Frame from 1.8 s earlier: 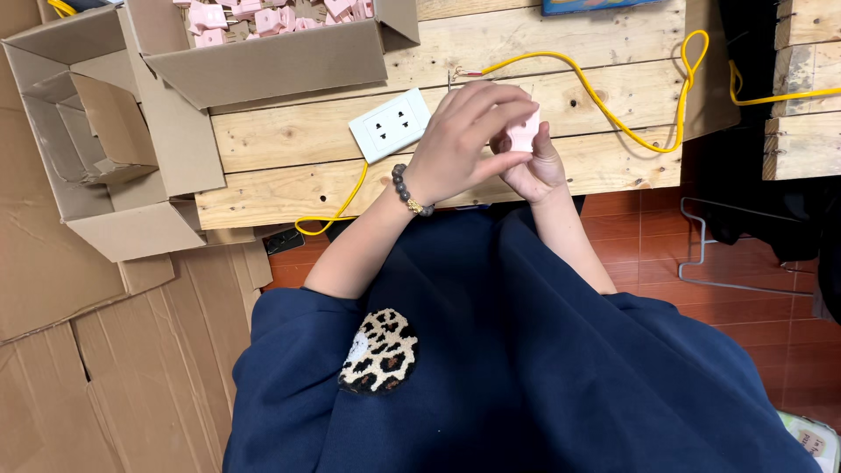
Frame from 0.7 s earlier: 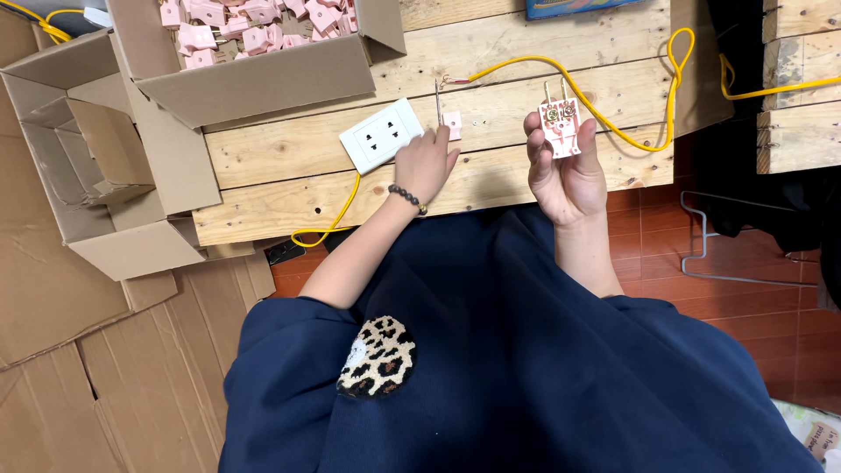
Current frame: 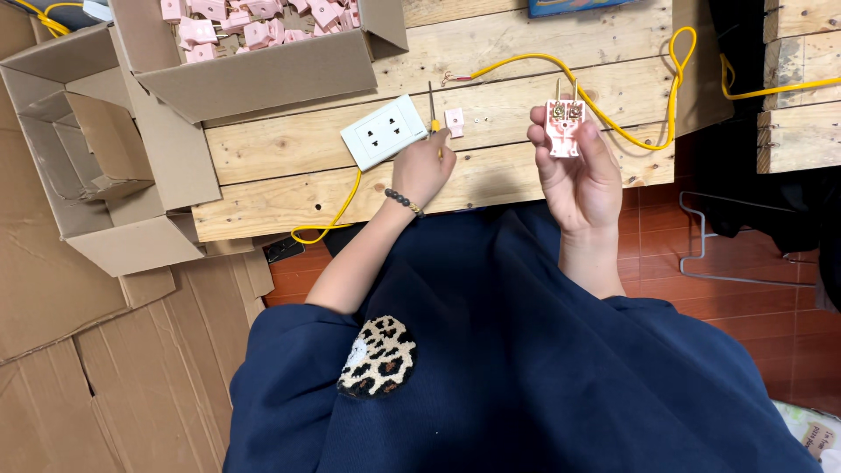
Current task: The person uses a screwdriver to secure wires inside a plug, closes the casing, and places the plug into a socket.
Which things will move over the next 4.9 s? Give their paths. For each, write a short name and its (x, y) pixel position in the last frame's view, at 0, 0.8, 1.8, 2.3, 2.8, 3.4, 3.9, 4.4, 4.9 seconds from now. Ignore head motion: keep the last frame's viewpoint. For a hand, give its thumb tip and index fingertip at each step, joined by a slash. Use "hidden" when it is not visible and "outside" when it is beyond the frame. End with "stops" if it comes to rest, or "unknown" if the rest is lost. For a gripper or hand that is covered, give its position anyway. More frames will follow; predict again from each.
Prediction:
pink plug body with metal prongs: (564, 126) (541, 143) (541, 139) (545, 137) (545, 138) (532, 144) (523, 144) (522, 144) (516, 144)
yellow and blue screwdriver: (435, 126) (370, 169) hidden (428, 202) (419, 205) (375, 194) (390, 190) (417, 185) (434, 178)
left hand: (446, 148)/(449, 136) (405, 166)/(398, 137) (458, 219)/(463, 209) (468, 220)/(454, 199) (463, 191)/(412, 208) (455, 166)/(459, 154) (504, 154)/(508, 148) (508, 150)/(507, 142) (509, 150)/(509, 140)
right hand: (589, 128)/(554, 112) (539, 145)/(539, 112) (536, 141)/(539, 111) (541, 137)/(546, 107) (542, 140)/(548, 110) (530, 146)/(524, 117) (518, 152)/(520, 124) (520, 149)/(522, 121) (528, 147)/(519, 122)

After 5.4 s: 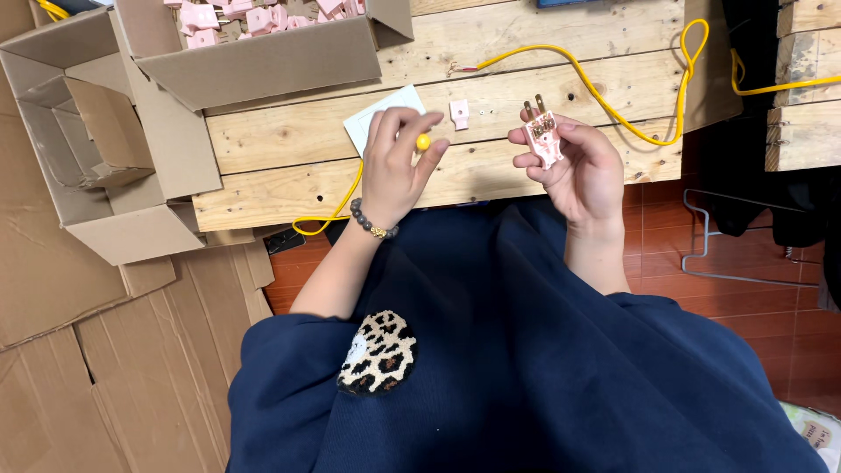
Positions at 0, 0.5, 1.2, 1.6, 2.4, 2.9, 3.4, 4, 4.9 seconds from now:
pink plug body with metal prongs: (543, 138) (562, 120) (564, 117) (575, 110) (576, 101) (589, 96) (592, 88) (536, 107) (500, 120)
yellow cable with stripped end: (618, 118) (618, 118) (618, 118) (618, 118) (650, 137) (676, 158) (675, 114) (635, 155) (593, 170)
left hand: (445, 139)/(439, 114) (452, 165)/(458, 156) (463, 137)/(467, 121) (483, 113)/(484, 103) (467, 57)/(472, 56) (510, 90)/(504, 92) (496, 152)/(507, 149) (489, 243)/(444, 231) (496, 160)/(462, 193)
right hand: (562, 129)/(526, 116) (586, 119)/(553, 95) (579, 120)/(558, 93) (591, 114)/(574, 84) (593, 107)/(573, 80) (604, 102)/(585, 74) (607, 97)/(600, 57) (550, 120)/(551, 61) (522, 130)/(515, 79)

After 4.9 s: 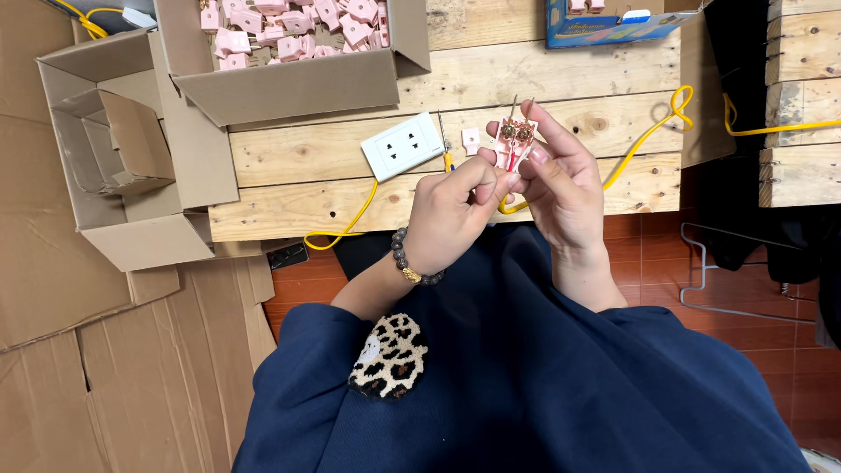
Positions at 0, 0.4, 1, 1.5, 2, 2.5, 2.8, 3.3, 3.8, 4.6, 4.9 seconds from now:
yellow cable with stripped end: (612, 176) (608, 176) (596, 179) (594, 187) (592, 182) (584, 176) (585, 176) (592, 180) stops
left hand: (512, 176)/(479, 206) (503, 178)/(471, 208) (502, 175)/(478, 190) (493, 158)/(491, 148) (501, 161)/(492, 141) (492, 159)/(491, 144) (490, 163)/(490, 142) (486, 171)/(494, 140) (501, 173)/(497, 146) (494, 147)/(495, 139) (492, 152)/(494, 144)
right hand: (534, 152)/(528, 105) (528, 153)/(522, 108) (511, 154)/(512, 119) (510, 152)/(517, 114) (523, 148)/(515, 114) (511, 145)/(511, 115) (506, 147)/(507, 116) (511, 148)/(511, 116) (517, 153)/(517, 122) (516, 156)/(515, 127) (508, 155)/(507, 126)

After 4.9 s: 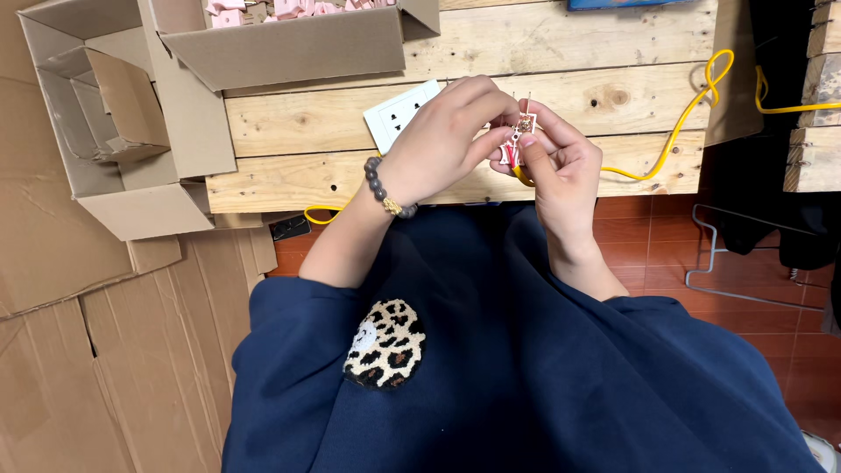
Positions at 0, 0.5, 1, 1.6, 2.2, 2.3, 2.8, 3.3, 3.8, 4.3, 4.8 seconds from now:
left hand: (505, 131)/(508, 123) (511, 132)/(510, 120) (508, 138)/(509, 129) (515, 131)/(524, 123) (506, 108)/(508, 121) (512, 110)/(516, 115) (525, 119)/(512, 117) (531, 121)/(524, 113) (521, 115)/(521, 119) (530, 128)/(530, 112) (537, 129)/(530, 122)

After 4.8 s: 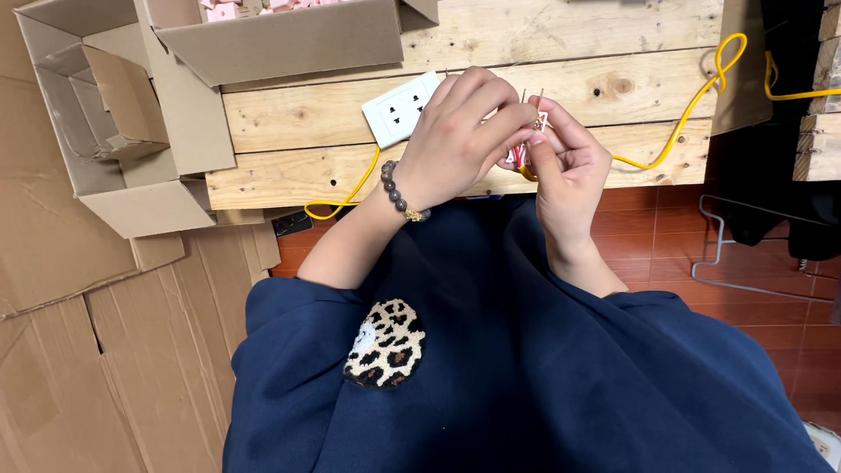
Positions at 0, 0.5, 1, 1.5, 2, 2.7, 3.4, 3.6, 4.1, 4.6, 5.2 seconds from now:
left hand: (535, 122)/(528, 115) (524, 127)/(523, 116) (517, 114)/(520, 116) (519, 121)/(526, 114) (529, 113)/(525, 114) (515, 114)/(515, 122) (524, 126)/(521, 118) (526, 123)/(523, 118) (538, 120)/(532, 117) (534, 123)/(533, 113) (531, 128)/(530, 113)

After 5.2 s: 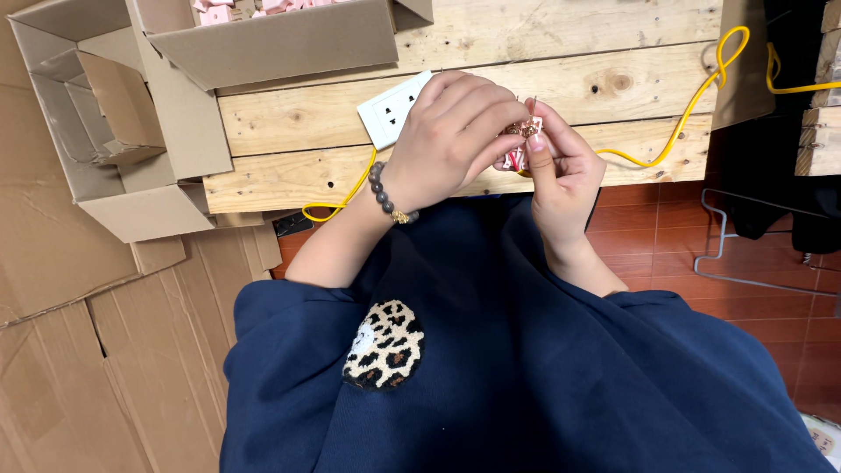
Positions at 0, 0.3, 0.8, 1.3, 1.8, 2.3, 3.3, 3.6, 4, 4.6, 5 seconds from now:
pink plug body with metal prongs: (522, 141) (522, 142) (519, 143) (527, 140) (526, 133) (526, 135) (518, 142) (517, 140) (515, 143) (506, 147) (507, 144)
left hand: (524, 132)/(523, 116) (520, 129)/(516, 119) (510, 131)/(510, 126) (512, 124)/(518, 118) (512, 124)/(507, 126) (513, 130)/(518, 125) (503, 142)/(511, 121) (500, 132)/(509, 120) (506, 140)/(511, 126) (502, 163)/(502, 131) (497, 133)/(503, 130)
right hand: (534, 136)/(535, 105) (530, 141)/(537, 108) (519, 144)/(530, 107) (532, 134)/(534, 106) (526, 132)/(525, 107) (531, 132)/(529, 103) (536, 121)/(525, 100) (524, 129)/(525, 104) (524, 124)/(516, 102) (519, 135)/(512, 114) (515, 128)/(507, 111)

